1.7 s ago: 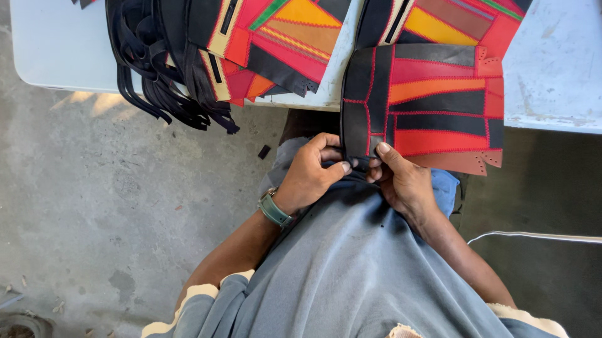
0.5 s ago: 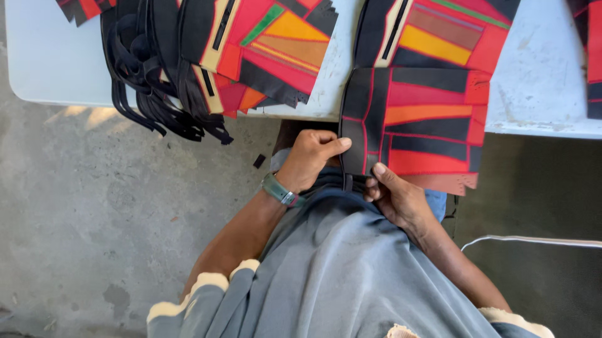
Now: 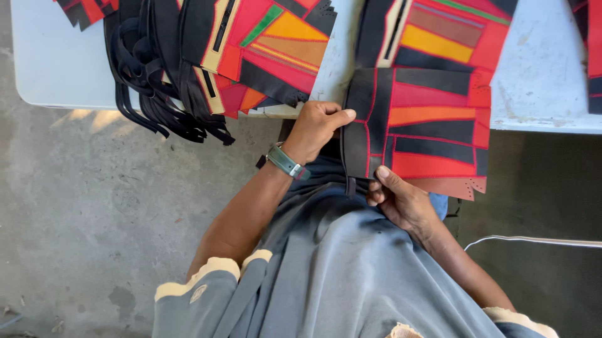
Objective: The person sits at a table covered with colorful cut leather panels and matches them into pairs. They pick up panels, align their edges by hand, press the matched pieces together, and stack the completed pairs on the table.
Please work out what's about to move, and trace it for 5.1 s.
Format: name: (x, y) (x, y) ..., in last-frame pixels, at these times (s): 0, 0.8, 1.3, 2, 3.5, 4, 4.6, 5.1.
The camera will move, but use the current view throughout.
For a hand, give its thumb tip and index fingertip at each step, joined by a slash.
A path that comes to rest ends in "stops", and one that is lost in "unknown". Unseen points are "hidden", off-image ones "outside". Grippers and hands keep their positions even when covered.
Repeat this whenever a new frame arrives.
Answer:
red, orange and black striped leather panel: (416, 129) (363, 130) (338, 111) (345, 112) (360, 109) (351, 113) (344, 108) (346, 109)
zippered patchwork panel with yellow and brown stripes: (437, 33) (437, 33) (471, 85) (471, 89) (464, 119) (456, 121) (455, 116) (459, 108)
left hand: (351, 114)/(346, 128) (363, 43)/(356, 46) (396, 44)/(385, 35) (379, 70)/(382, 47) (413, 58)/(417, 47) (416, 48)/(408, 48) (394, 69)/(406, 58) (393, 68)/(401, 64)
right hand: (387, 169)/(378, 178) (415, 278)/(374, 242) (425, 71)/(445, 39) (412, 31)/(410, 35) (443, 61)/(434, 58) (426, 62)/(423, 56) (429, 63)/(428, 54) (411, 62)/(414, 57)

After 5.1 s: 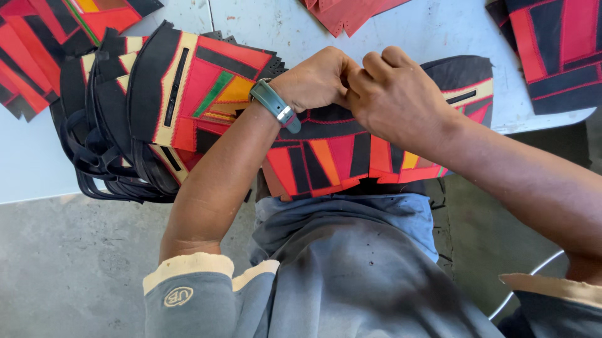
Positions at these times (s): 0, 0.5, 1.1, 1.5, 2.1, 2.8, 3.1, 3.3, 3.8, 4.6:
zippered patchwork panel with yellow and brown stripes: (425, 131) (428, 133) (424, 135) (424, 138) (423, 134) (415, 144) (417, 144) (417, 145) (419, 146) (413, 168)
left hand: (354, 103)/(361, 99) (357, 104)/(357, 99) (354, 106)/(361, 93) (358, 103)/(363, 95) (358, 100)/(363, 90) (363, 101)/(362, 104) (362, 100)/(363, 104) (370, 96)/(363, 98) (364, 110)/(365, 101) (365, 96)/(359, 92)
right hand: (370, 101)/(372, 96) (373, 100)/(374, 97) (373, 81)/(378, 78) (386, 99)/(389, 94) (389, 62)/(391, 43) (387, 108)/(375, 98) (388, 110)/(378, 100) (389, 107)/(378, 97) (383, 106)/(375, 104) (381, 104)/(374, 98)

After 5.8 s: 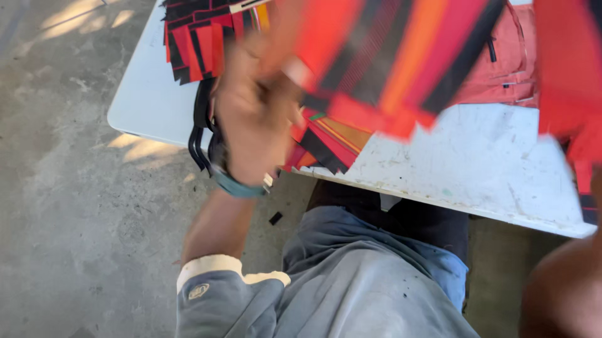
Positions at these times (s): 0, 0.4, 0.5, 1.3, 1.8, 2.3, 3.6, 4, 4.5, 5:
red, orange and black striped leather panel: (386, 52) outside (204, 28) stops
zippered patchwork panel with yellow and brown stripes: (569, 75) outside (278, 13) stops
zippered patchwork panel with green stripe and yellow triangle: (325, 139) (325, 139) (325, 139) (347, 120) (473, 157) (475, 161) (519, 169) stops
red and black patchwork leather panel: hidden hidden hidden hidden hidden hidden (432, 83) (426, 141) (470, 160) (501, 196)
pink lining piece with black zipper: (489, 56) (489, 56) (489, 56) (489, 56) (488, 35) (497, 27) (519, 71) stops
left hand: (293, 79)/(279, 49) outside (182, 44)/(145, 30) (299, 129)/(283, 104) (457, 84)/(457, 42) (448, 50)/(447, 44) (350, 67)/(358, 64) (387, 119)/(403, 95) (405, 125)/(401, 112) (422, 176)/(411, 175)

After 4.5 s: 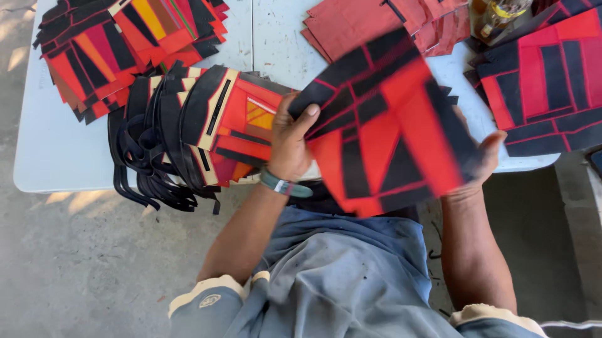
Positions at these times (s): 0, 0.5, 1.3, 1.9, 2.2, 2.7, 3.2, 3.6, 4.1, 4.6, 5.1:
zippered patchwork panel with green stripe and yellow triangle: (424, 126) (424, 126) (411, 98) (407, 101) (403, 99) (402, 113) (402, 114) stops
red and black patchwork leather panel: (386, 127) (428, 149) (440, 155) (452, 177) (431, 160) (424, 207) (427, 210) (425, 209) stops
left hand: (318, 109)/(312, 96) (353, 151)/(344, 153) (367, 161)/(360, 155) (352, 134)/(351, 149) (349, 150)/(349, 155) (356, 169)/(359, 172) (357, 172)/(360, 174) (358, 173)/(362, 174) (358, 172)/(364, 173) (359, 174)/(364, 173) (352, 168)/(360, 174)
right hand: (448, 143)/(425, 119) (410, 172)/(403, 160) (414, 187)/(411, 175) (422, 211)/(416, 202) (414, 194)/(409, 186) (409, 245)/(403, 236) (413, 250)/(406, 241) (414, 249)/(408, 237) (415, 249)/(408, 238) (411, 248)/(405, 239) (410, 243)/(405, 234)

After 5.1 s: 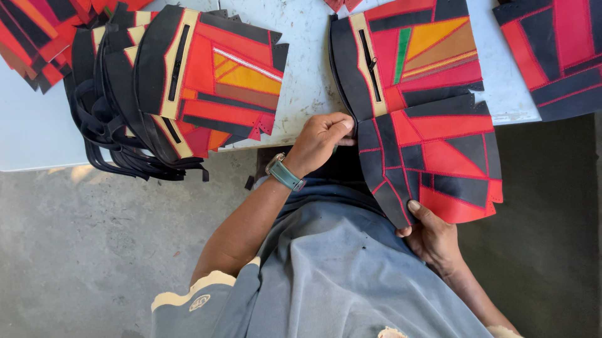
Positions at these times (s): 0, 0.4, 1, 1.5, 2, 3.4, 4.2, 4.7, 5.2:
zippered patchwork panel with green stripe and yellow triangle: (405, 56) (402, 55) (384, 5) (374, 10) (368, 12) (372, 20) (368, 19) (367, 23) (367, 26)
red and black patchwork leather panel: (430, 164) (426, 162) (391, 121) (390, 114) (389, 115) (386, 114) (384, 114) (378, 113) (377, 112)
left hand: (349, 122)/(359, 128) (347, 119)/(358, 129) (333, 58)/(325, 67) (318, 98)/(327, 90) (318, 110)/(326, 99) (316, 125)/(320, 108) (318, 139)/(320, 121) (316, 150)/(320, 134) (313, 150)/(318, 149)
right hand: (414, 203)/(410, 192) (414, 203)/(408, 197) (369, 162)/(362, 153) (380, 160)/(368, 162) (383, 159)/(375, 163) (370, 157)/(363, 153) (365, 155)/(360, 149) (353, 152)/(349, 148) (343, 151)/(337, 152)

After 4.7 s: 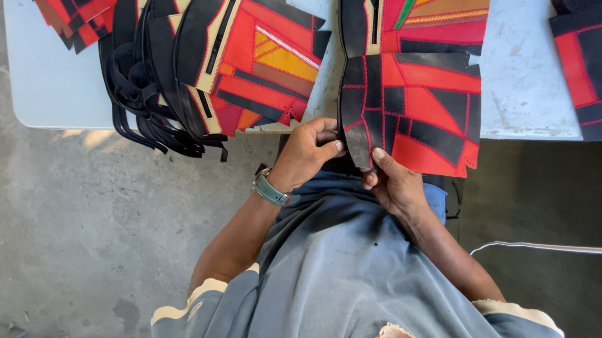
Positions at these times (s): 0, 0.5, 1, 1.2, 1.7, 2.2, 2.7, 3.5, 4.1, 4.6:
zippered patchwork panel with green stripe and yellow triangle: (414, 19) (413, 22) (412, 22) (411, 23) (411, 25) (414, 24) (418, 22) (417, 10) (457, 76) (469, 183)
red and black patchwork leather panel: (410, 113) (409, 111) (410, 103) (409, 102) (405, 101) (406, 105) (419, 114) (413, 132) (346, 175) (357, 189)
left hand: (341, 143)/(347, 128) (338, 143)/(342, 142) (337, 145)/(345, 132) (339, 151)/(343, 136) (341, 160)/(341, 147) (339, 152)/(343, 160) (359, 145)/(360, 153) (367, 75)/(354, 92) (394, 135)/(377, 118) (410, 129)/(411, 117)
right hand: (379, 150)/(374, 145) (367, 147)/(361, 147) (371, 140)/(371, 142) (367, 138)/(367, 139) (361, 139)/(358, 145) (361, 144)/(360, 149) (379, 154)/(378, 158) (375, 173)/(369, 183) (427, 141)/(423, 96) (449, 116)/(442, 120)

